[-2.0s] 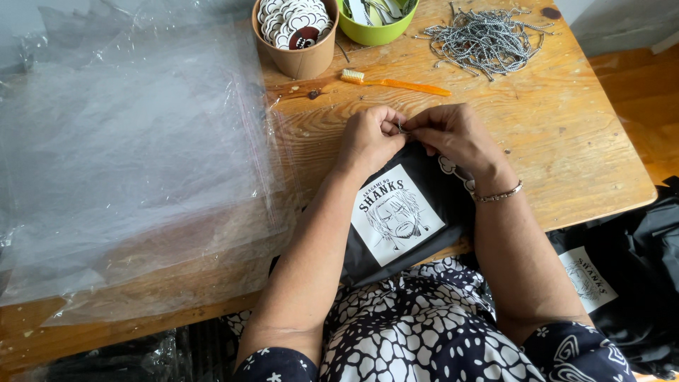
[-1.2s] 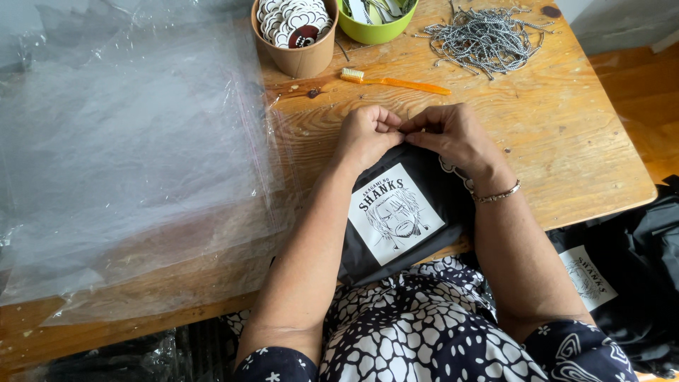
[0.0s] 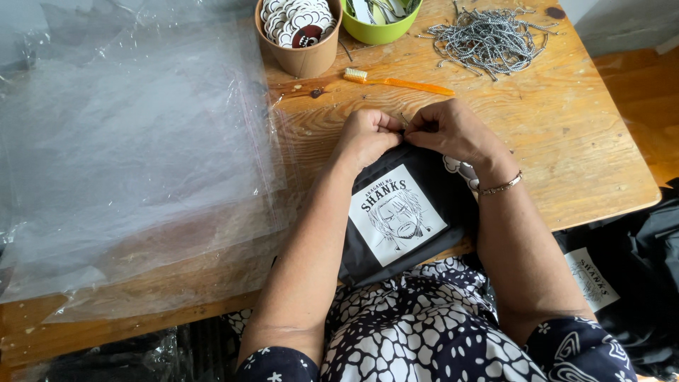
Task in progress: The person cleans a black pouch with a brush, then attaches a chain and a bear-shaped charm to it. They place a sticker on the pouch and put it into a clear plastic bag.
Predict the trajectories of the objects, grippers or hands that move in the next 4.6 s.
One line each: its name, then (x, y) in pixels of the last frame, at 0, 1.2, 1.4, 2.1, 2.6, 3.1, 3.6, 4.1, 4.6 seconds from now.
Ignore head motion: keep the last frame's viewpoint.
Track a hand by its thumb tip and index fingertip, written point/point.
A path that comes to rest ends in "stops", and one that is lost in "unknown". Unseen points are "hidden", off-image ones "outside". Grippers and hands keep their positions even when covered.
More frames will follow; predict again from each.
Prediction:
brown and white bear-shaped crossbones charm: (462, 169) (462, 169) (462, 169) (462, 169) (451, 164) (440, 159) (428, 130) (439, 136) (439, 134)
silver braided chain cord: (404, 123) (404, 126) (404, 125) (398, 125) (408, 130) (414, 117) (409, 122) (407, 129) (418, 140)
left hand: (405, 141)/(403, 129) (402, 135)/(400, 122) (403, 138)/(402, 126) (385, 123)/(376, 101) (407, 131)/(399, 106) (401, 116)/(411, 110) (408, 125)/(414, 128) (408, 129)/(407, 123) (402, 132)/(406, 123)
right hand: (407, 139)/(408, 135) (403, 139)/(405, 132) (400, 141)/(403, 134) (417, 121)/(406, 110) (411, 132)/(409, 129) (412, 123)/(413, 133) (414, 137)/(413, 128) (409, 136)/(416, 130) (437, 153)/(447, 152)

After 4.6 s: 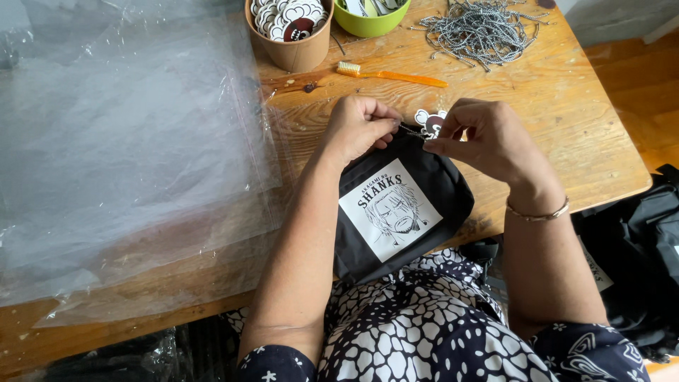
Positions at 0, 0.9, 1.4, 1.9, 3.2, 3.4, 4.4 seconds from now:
brown and white bear-shaped crossbones charm: (435, 126) (423, 124) (427, 129) (424, 128) (436, 169) (437, 165) (443, 169)
silver braided chain cord: (414, 133) (416, 132) (418, 118) (405, 105) (402, 112) (409, 111) (415, 119)
left hand: (398, 125)/(401, 116) (412, 131)/(404, 130) (423, 135)/(415, 129) (412, 120)/(400, 118) (400, 109)/(399, 95) (390, 113)/(386, 102) (410, 131)/(409, 132)
right hand: (433, 146)/(443, 144) (414, 142)/(420, 130) (412, 103)/(420, 95) (427, 122)/(425, 109) (409, 119)/(412, 123) (419, 118)/(425, 118) (419, 123)/(423, 126)

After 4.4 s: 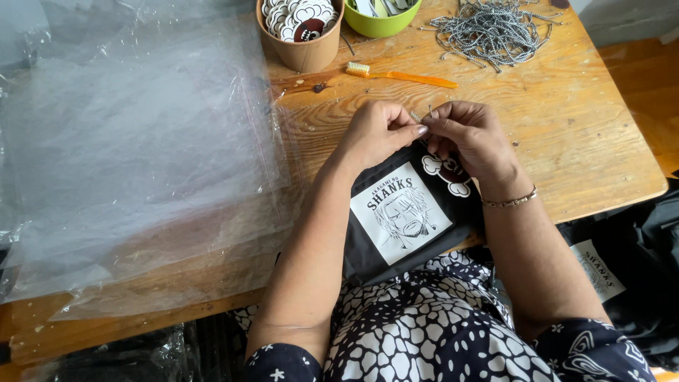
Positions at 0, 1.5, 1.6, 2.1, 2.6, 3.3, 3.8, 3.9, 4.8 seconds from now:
black pouch with Shanks print: (406, 210) (408, 210) (408, 210) (402, 210) (388, 175) (387, 171) (387, 171) (387, 171) (381, 166)
brown and white bear-shaped crossbones charm: (451, 170) (443, 168) (443, 169) (444, 166) (444, 150) (431, 147) (431, 147) (431, 147) (431, 182)
silver braided chain cord: (422, 119) (418, 133) (418, 133) (428, 131) (451, 199) stops
left hand: (417, 131)/(417, 132) (412, 126)/(414, 127) (414, 128)/(416, 128) (421, 159)/(412, 140) (410, 175)/(403, 135) (376, 43)/(389, 48) (369, 32)/(382, 32) (370, 29)/(385, 28) (390, 144)/(379, 112)
right hand: (426, 123)/(431, 126) (427, 168)/(434, 159) (428, 165)/(435, 154) (443, 177)/(457, 142) (444, 163)/(470, 138) (406, 174)/(408, 151) (334, 277)/(321, 248) (331, 264)/(330, 249) (432, 163)/(456, 159)

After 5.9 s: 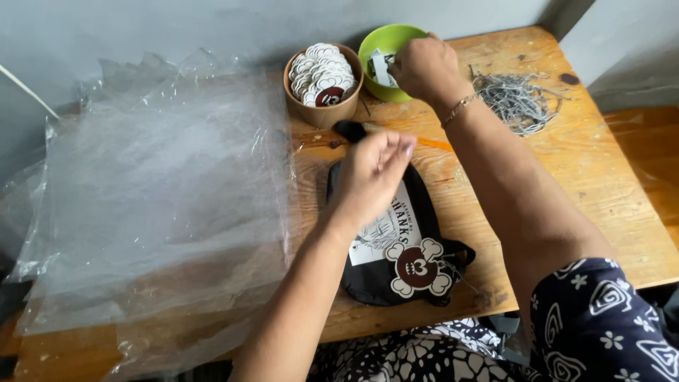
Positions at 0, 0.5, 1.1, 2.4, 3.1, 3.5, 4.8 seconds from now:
black pouch with Shanks print: (386, 229) (386, 229) (386, 229) (386, 229) (386, 229) (386, 229) (429, 227)
black and white lettered sticker: hidden hidden (384, 50) (354, 252) (337, 238) (333, 240) (395, 243)
clear plastic bag: (228, 276) (228, 276) (228, 276) (228, 276) (228, 276) (228, 276) (240, 268)
left hand: (413, 148)/(415, 142) (408, 95)/(410, 95) (390, 60)/(373, 56) (367, 196)/(365, 197) (340, 198)/(343, 190) (343, 199)/(331, 190) (335, 225)/(288, 192)
right hand: (392, 66)/(407, 79) (406, 62)/(407, 67) (401, 65)/(400, 61) (383, 234)/(377, 212) (358, 222)/(354, 201) (357, 224)/(352, 205) (454, 190)/(467, 158)

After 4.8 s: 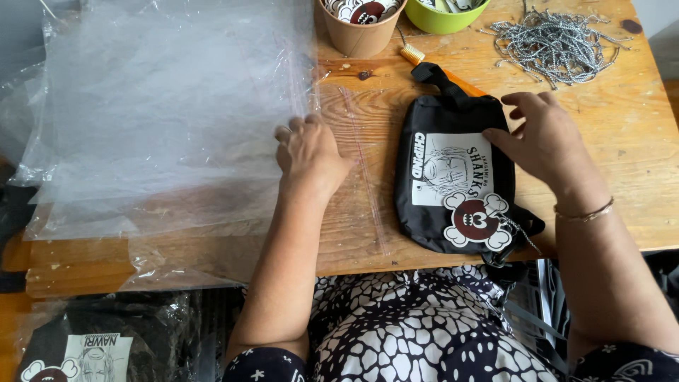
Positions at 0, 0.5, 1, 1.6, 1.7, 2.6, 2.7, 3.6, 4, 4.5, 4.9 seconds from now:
black pouch with Shanks print: (454, 173) (455, 173) (484, 178) (484, 178) (484, 178) (484, 178) (484, 178) (499, 171) (488, 174) (476, 161) (495, 140)
brown and white bear-shaped crossbones charm: (476, 221) (476, 221) (476, 221) (476, 221) (476, 221) (476, 221) (476, 221) (526, 221) (528, 224) (509, 207) (519, 187)
silver braided chain cord: (517, 230) (517, 230) (517, 230) (517, 230) (517, 230) (517, 230) (517, 230) (559, 240) (564, 243) (547, 222) (554, 208)
black and white lettered sticker: (418, 157) (418, 157) (418, 157) (418, 157) (418, 157) (418, 157) (418, 157) (481, 148) (471, 153) (450, 142) (475, 115)
clear plastic bag: (260, 191) (264, 198) (266, 195) (317, 190) (325, 190) (343, 182) (343, 183) (378, 165) (361, 163) (344, 161) (354, 160)
left hand: (357, 162)/(310, 122) (385, 182)/(351, 157) (374, 162)/(352, 159) (421, 138)/(411, 147) (428, 133)/(414, 141) (377, 152)/(382, 144) (370, 143)/(368, 135) (470, 99)/(472, 90) (471, 115)/(468, 95) (451, 99)/(447, 81) (472, 134)/(423, 102)
right hand: (488, 133)/(507, 101) (464, 166)/(476, 117) (497, 163)/(509, 111) (410, 170)/(411, 170) (417, 168)/(421, 169) (457, 175)/(455, 151) (488, 135)/(484, 110) (519, 130)/(530, 62) (503, 132)/(500, 94) (505, 120)/(500, 95) (526, 92)/(531, 82)

